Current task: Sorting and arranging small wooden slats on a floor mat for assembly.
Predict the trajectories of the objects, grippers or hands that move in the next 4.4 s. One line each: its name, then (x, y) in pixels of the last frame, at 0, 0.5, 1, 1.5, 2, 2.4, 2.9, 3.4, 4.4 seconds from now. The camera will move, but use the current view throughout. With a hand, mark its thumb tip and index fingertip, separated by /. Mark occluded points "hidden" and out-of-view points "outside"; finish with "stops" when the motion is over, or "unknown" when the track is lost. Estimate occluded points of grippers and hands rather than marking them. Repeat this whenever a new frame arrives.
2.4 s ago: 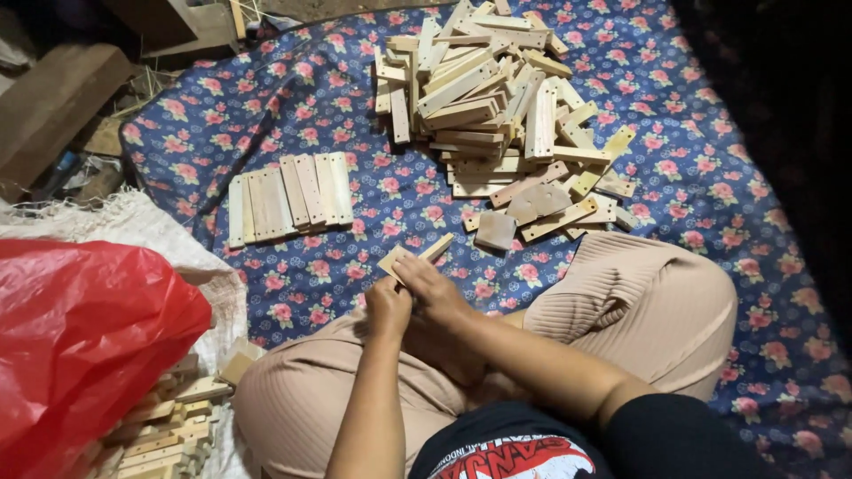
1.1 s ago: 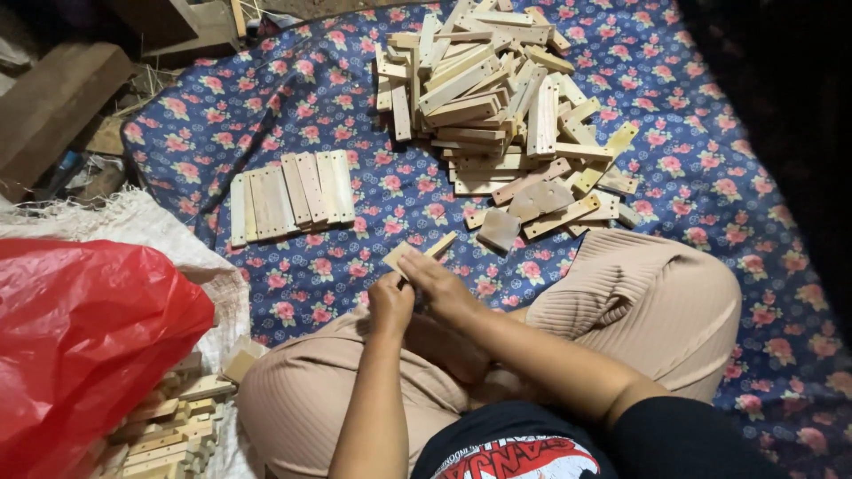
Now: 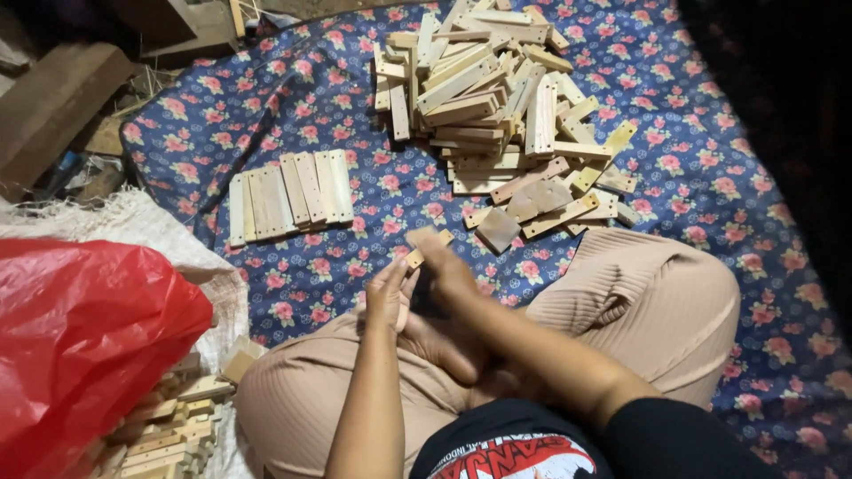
tan sandpaper square: (422, 239) (407, 247) (409, 247) (430, 235) (445, 229) (445, 230) (445, 229) (442, 231) (397, 264)
left hand: (404, 264)/(401, 257) (399, 265)/(400, 259) (394, 263)/(395, 259) (390, 263)/(391, 260) (398, 263)/(399, 259) (397, 264)/(398, 260) (396, 265)/(398, 262) (403, 261)/(402, 260) (405, 282)/(406, 275)
right hand: (433, 274)/(413, 239) (423, 286)/(402, 252) (430, 281)/(409, 255) (437, 283)/(423, 247) (449, 256)/(440, 231) (449, 234)/(436, 241) (444, 257)/(441, 231) (440, 256)/(443, 228) (405, 303)/(396, 268)

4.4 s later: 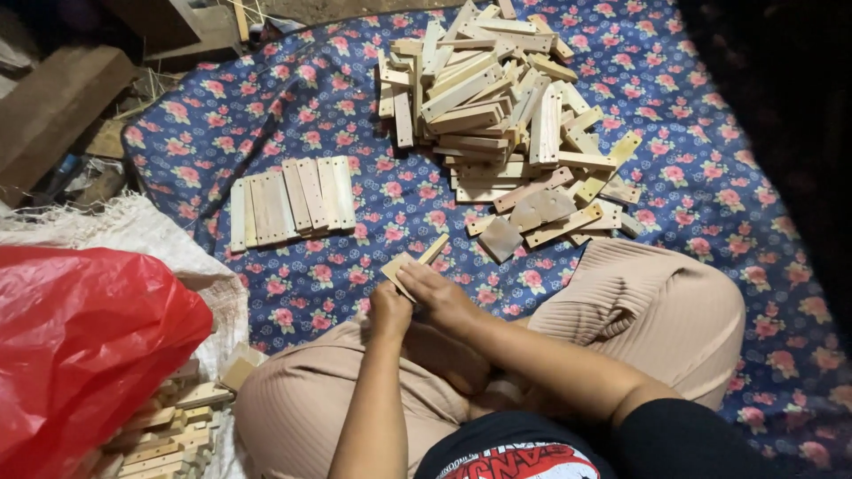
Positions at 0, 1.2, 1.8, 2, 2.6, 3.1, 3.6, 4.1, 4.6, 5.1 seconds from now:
tan sandpaper square: (399, 271) (438, 235) (412, 257) (426, 248) (440, 226) (446, 233) (442, 248) stops
left hand: (407, 290)/(408, 282) (418, 285)/(411, 274) (414, 285)/(414, 276) (417, 285)/(411, 270) (419, 281)/(412, 267) (419, 273)/(411, 263) (405, 271)/(403, 266) (404, 269)/(404, 268) (403, 269)/(401, 268) (398, 272)/(395, 271)
right hand: (407, 310)/(399, 275) (438, 262)/(436, 232) (421, 306)/(421, 262) (431, 272)/(426, 245) (439, 260)/(442, 225) (449, 267)/(445, 231) (448, 291)/(442, 254) (447, 287)/(443, 248) (439, 285)/(432, 254) (443, 290)/(437, 246)

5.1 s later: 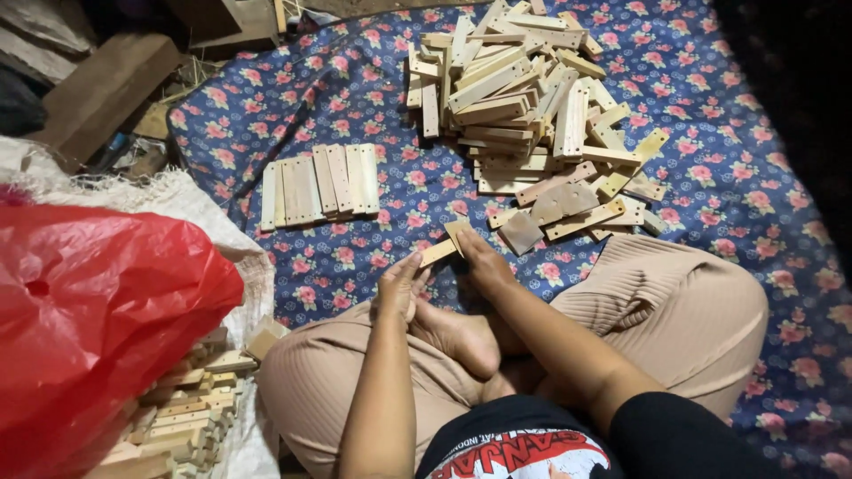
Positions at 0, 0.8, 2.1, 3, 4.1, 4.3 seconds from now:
pale wooden slat with holes: (437, 251) (380, 183) (367, 170) stops
tan sandpaper square: (458, 236) (399, 232) (372, 236) (378, 231) (569, 196) (543, 205)
worn grey sandpaper strip: (563, 202) (563, 202) (563, 202) (563, 202) (563, 202) (571, 181)
left hand: (420, 255)/(417, 255) (376, 216)/(370, 217) (336, 221)/(335, 205) (359, 237)/(335, 207) (497, 239)/(498, 221) (501, 239)/(498, 220)
right hand: (462, 278)/(459, 234) (387, 209)/(397, 201) (365, 218)/(366, 198) (369, 211)/(374, 194) (573, 211)/(582, 204) (544, 212)/(537, 191)

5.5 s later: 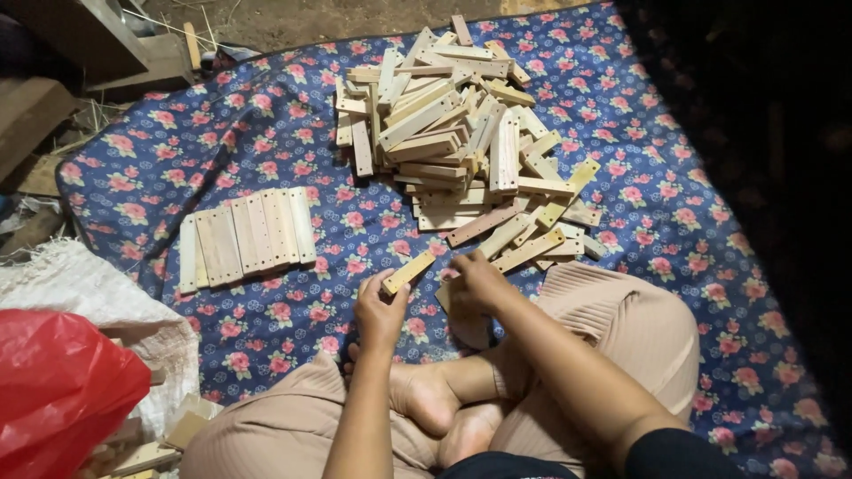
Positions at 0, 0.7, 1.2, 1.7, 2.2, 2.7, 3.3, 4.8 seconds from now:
yellowish wooden slat with holes: (409, 271) (410, 271) (411, 270) (405, 277) (407, 276) (408, 283) (407, 285) (406, 293)
tan sandpaper square: (449, 297) (450, 319) (576, 214) (589, 220) stops
folded grey sandpaper square: (467, 319) (471, 326) (584, 236) (512, 205) (407, 279) (386, 301) (391, 299) (421, 270)
worn grey sandpaper strip: (473, 327) (478, 335) (565, 247) stops
left hand: (408, 290)/(393, 272) (408, 289)/(393, 271) (409, 290)/(394, 272) (404, 298)/(385, 279) (395, 308)/(385, 288) (385, 316)/(386, 310) (393, 319)/(384, 301) (401, 318)/(387, 296)
right hand: (458, 298)/(450, 268) (466, 326)/(457, 300) (577, 228)/(585, 205) (516, 224)/(519, 210) (416, 305)/(398, 277) (395, 332)/(377, 301) (401, 335)/(383, 299) (418, 263)/(417, 261)

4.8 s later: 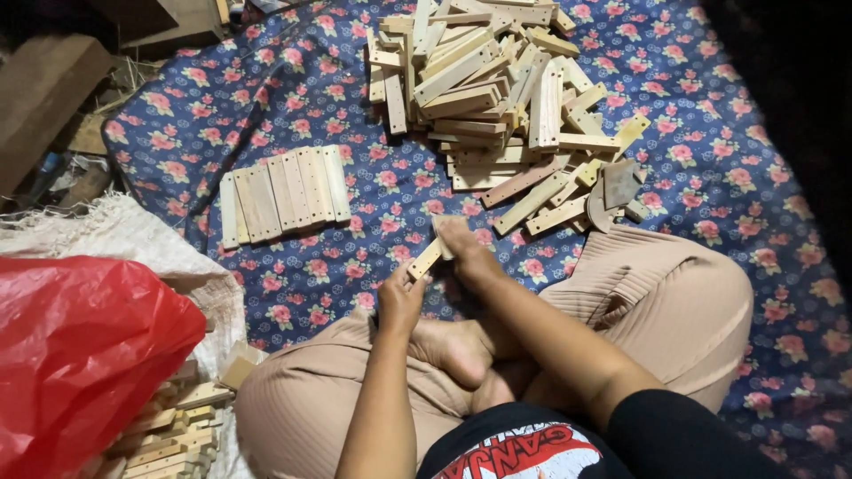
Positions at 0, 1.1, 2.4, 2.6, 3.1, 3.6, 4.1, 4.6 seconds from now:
folded grey sandpaper square: (446, 232) (455, 232) (448, 230) (440, 242) (424, 257) (422, 262) (421, 269) (430, 258)
right hand: (442, 227)/(440, 227) (461, 257)/(448, 232) (447, 231)/(441, 226) (438, 239)/(428, 235) (422, 260)/(412, 253) (433, 280)/(415, 259) (425, 301)/(414, 271) (428, 256)/(416, 254)

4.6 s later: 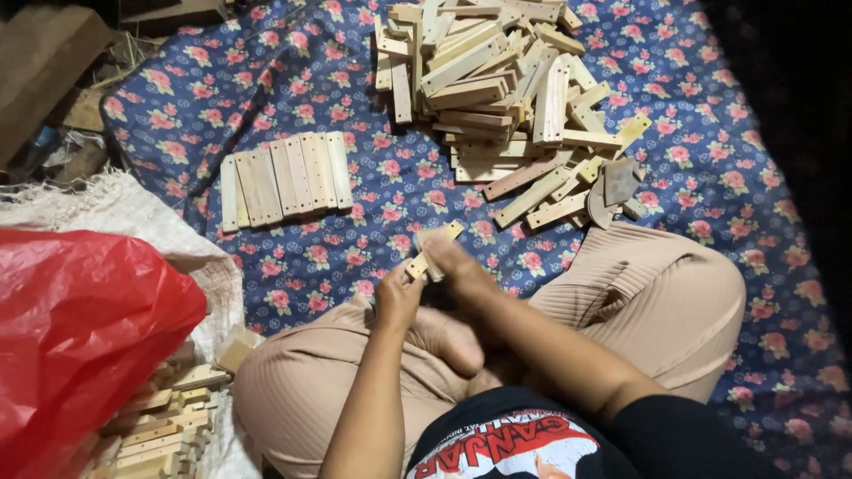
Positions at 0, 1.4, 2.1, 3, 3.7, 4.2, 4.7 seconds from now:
folded grey sandpaper square: (433, 249) (441, 233) (433, 240) (422, 254) (447, 222) (440, 232) (460, 224)
right hand: (431, 246)/(419, 244) (441, 223)/(433, 231) (431, 263)/(430, 234) (418, 297)/(416, 252) (435, 209)/(439, 210) (433, 238)/(430, 225) (472, 244)/(457, 215)

